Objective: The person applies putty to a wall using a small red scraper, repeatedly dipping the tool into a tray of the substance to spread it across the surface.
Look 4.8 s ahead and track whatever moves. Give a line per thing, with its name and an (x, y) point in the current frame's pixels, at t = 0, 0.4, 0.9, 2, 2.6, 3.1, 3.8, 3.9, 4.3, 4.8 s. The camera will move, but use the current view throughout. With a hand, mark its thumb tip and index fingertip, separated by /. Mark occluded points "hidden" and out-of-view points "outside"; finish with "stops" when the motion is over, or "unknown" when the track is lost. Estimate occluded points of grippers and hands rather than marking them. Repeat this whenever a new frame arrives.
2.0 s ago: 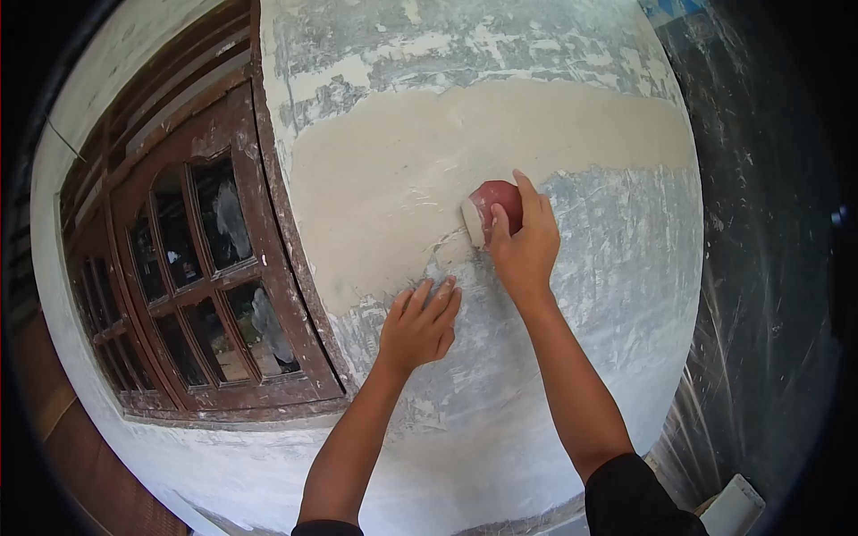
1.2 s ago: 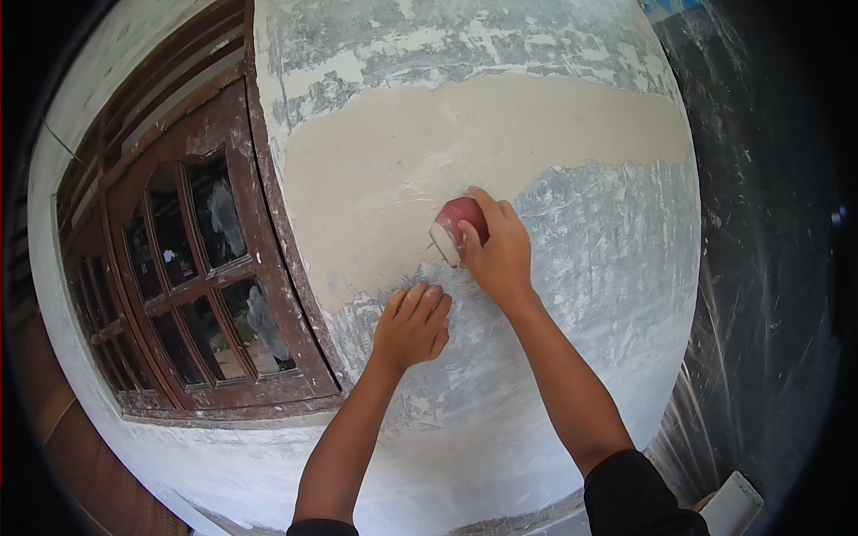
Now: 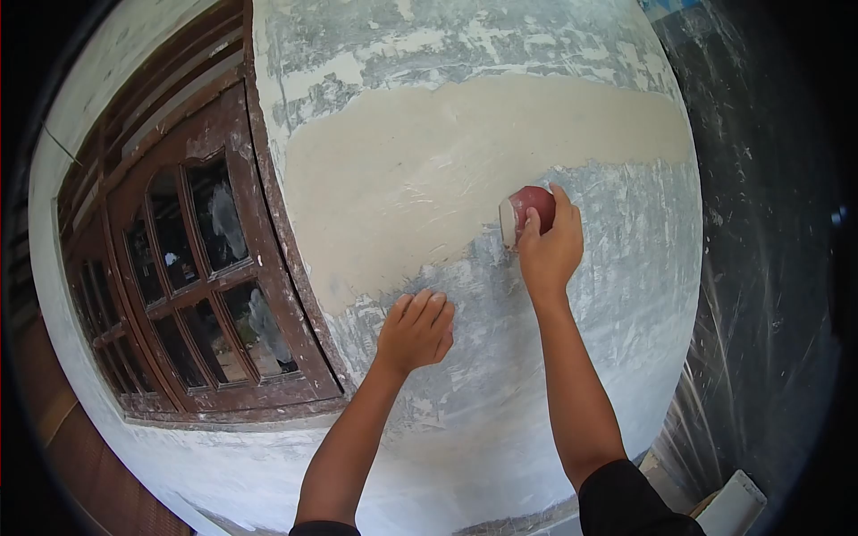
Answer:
small red scraper: (528, 214) (500, 229) (533, 229) (407, 240) (477, 210) (497, 225) (473, 221) (394, 249) (515, 222) (507, 223)
left hand: (444, 323)/(446, 304) (446, 325)/(446, 308) (446, 324)/(447, 307) (444, 348)/(454, 320) (445, 345)/(457, 314) stops
right hand: (532, 209)/(554, 184) (507, 228)/(523, 198) (521, 227)/(544, 201) (420, 237)/(430, 203) (484, 207)/(501, 180) (503, 224)/(517, 196) (477, 220)/(495, 186) (399, 250)/(404, 214) (520, 219)/(539, 192) (514, 223)/(533, 195)

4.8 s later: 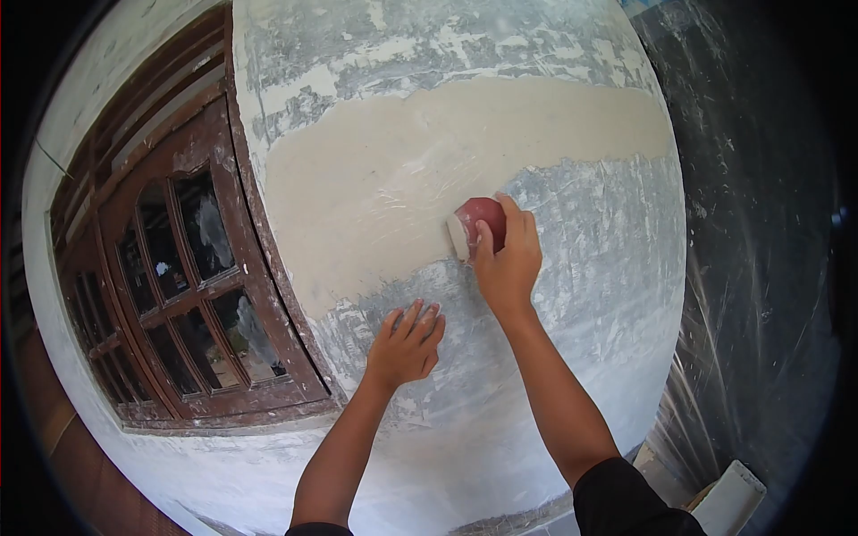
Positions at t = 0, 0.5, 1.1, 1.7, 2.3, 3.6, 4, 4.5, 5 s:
small red scraper: (477, 225) (396, 249) (410, 240) (420, 250) (513, 215) (536, 199) (535, 203) (472, 231) (457, 242)
left hand: (429, 343)/(439, 319) (429, 345)/(438, 321) (438, 342)/(446, 322) (453, 347)/(461, 330) (454, 345)/(466, 321) (455, 341)/(471, 307) stops
right hand: (484, 224)/(502, 197) (401, 251)/(408, 217) (416, 242)/(422, 208) (427, 249)/(430, 218) (519, 213)/(535, 189) (542, 196)/(560, 174) (539, 199)/(557, 179) (478, 231)/(487, 201) (466, 241)/(471, 211)

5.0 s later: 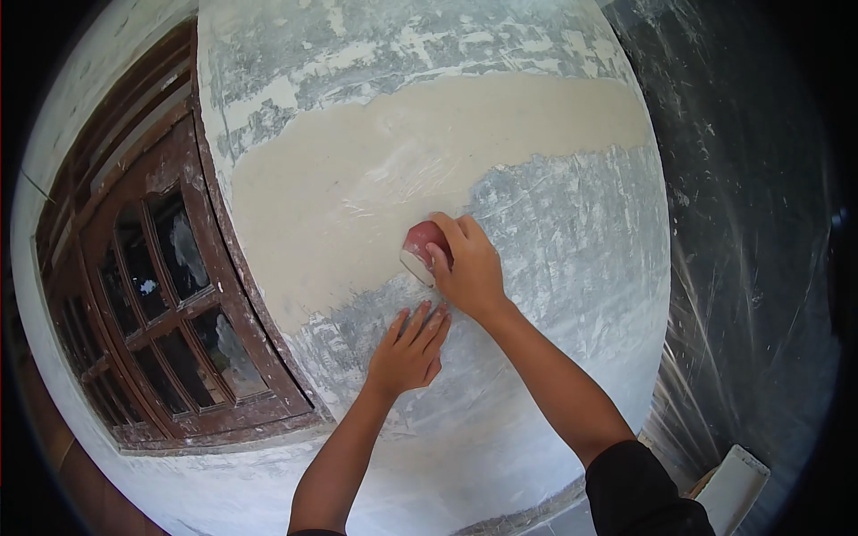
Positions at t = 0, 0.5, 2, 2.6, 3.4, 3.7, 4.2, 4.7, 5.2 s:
small red scraper: (425, 249) (442, 233) (515, 214) (574, 308) (705, 401) (715, 450) (721, 503) (722, 533) (730, 528)
left hand: (432, 350)/(444, 318) (433, 349)/(445, 322) (435, 350)/(446, 325) (517, 379)/(516, 352) (671, 430)/(672, 413) (680, 464)/(683, 451) (686, 507)/(687, 501) outside/(686, 535) outside
right hand: (434, 247)/(438, 216) (449, 229)/(457, 201) (517, 209)/(532, 183) (591, 304)/(601, 286) (717, 402)/(724, 391) (725, 451)/(732, 441) (727, 507)/(731, 501) outside/(730, 532) (734, 533)/(737, 523)

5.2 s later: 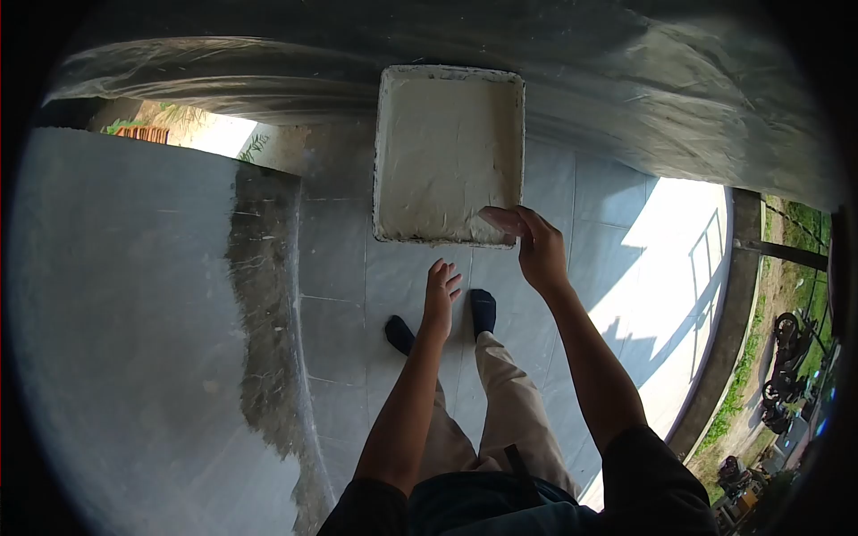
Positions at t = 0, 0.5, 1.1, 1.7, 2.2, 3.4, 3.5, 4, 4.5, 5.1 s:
small red scraper: (503, 221) (490, 222) (489, 220) (479, 221) (486, 219) (288, 185) (222, 204) hidden hidden hidden
left hand: (445, 263)/(441, 259) (430, 243)/(441, 243) (432, 243)/(438, 242) (426, 246)/(433, 243) (428, 251)/(435, 248) (225, 287)/(226, 271) (191, 311)/(187, 294) unknown
right hand: (523, 227)/(512, 207) (506, 228)/(484, 217) (504, 221)/(490, 200) (488, 211)/(473, 201) (487, 203)/(472, 195) (308, 165)/(295, 151) (239, 193)/(230, 172) unknown

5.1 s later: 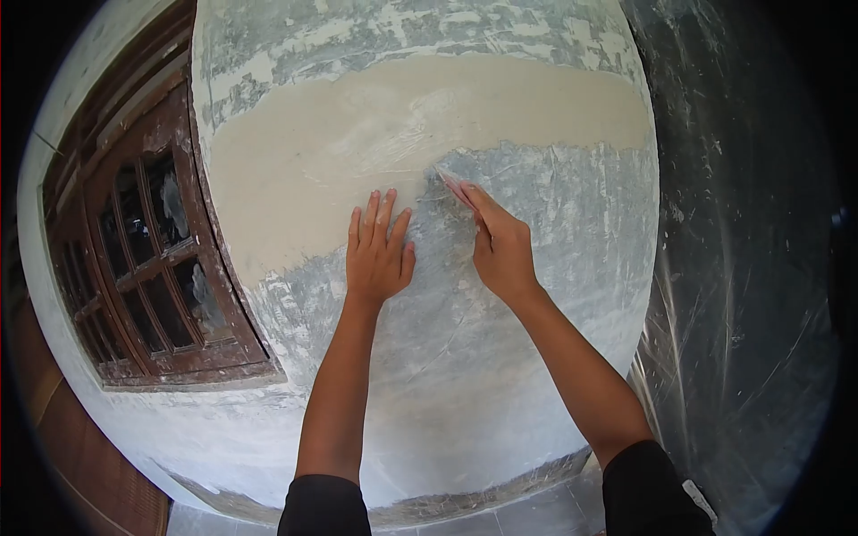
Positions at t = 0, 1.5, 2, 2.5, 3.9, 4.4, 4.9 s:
small red scraper: (457, 189) (503, 132) (421, 167) (461, 164) (509, 140) (470, 154) (457, 153)
left hand: (409, 244)/(406, 208) (424, 272)/(439, 235) (423, 272)/(437, 236) (422, 273)/(437, 241) (424, 278)/(442, 257) stops
right hand: (474, 224)/(466, 186) (497, 134)/(512, 94) (428, 166)/(438, 120) (471, 157)/(488, 123) (518, 136)/(544, 110) (479, 152)/(504, 119) (468, 148)/(492, 112)

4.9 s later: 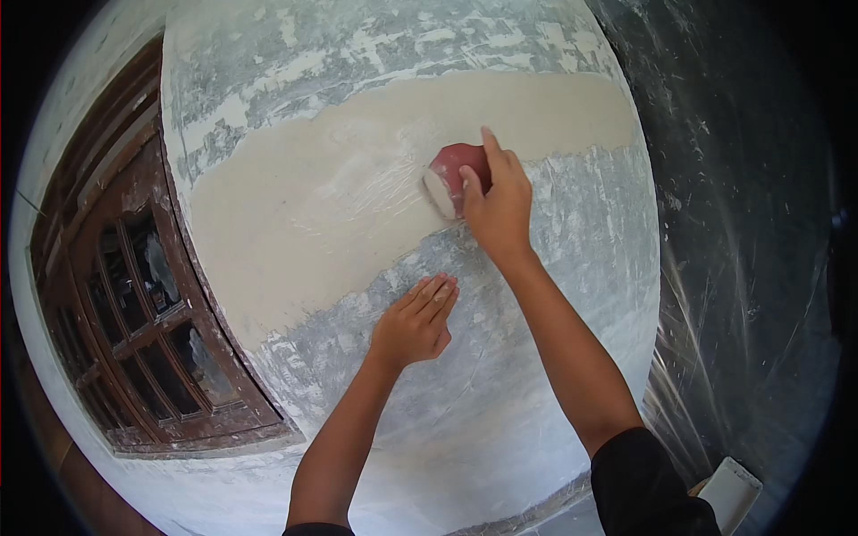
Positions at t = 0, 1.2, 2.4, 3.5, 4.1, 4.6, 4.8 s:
small red scraper: (456, 180) (458, 188) (440, 213) (398, 212) (445, 205) (392, 219) (516, 183)
right hand: (467, 173)/(486, 131) (470, 181)/(487, 143) (449, 208)/(466, 165) (416, 199)/(427, 154) (455, 197)/(466, 159) (401, 214)/(408, 170) (520, 179)/(543, 148)

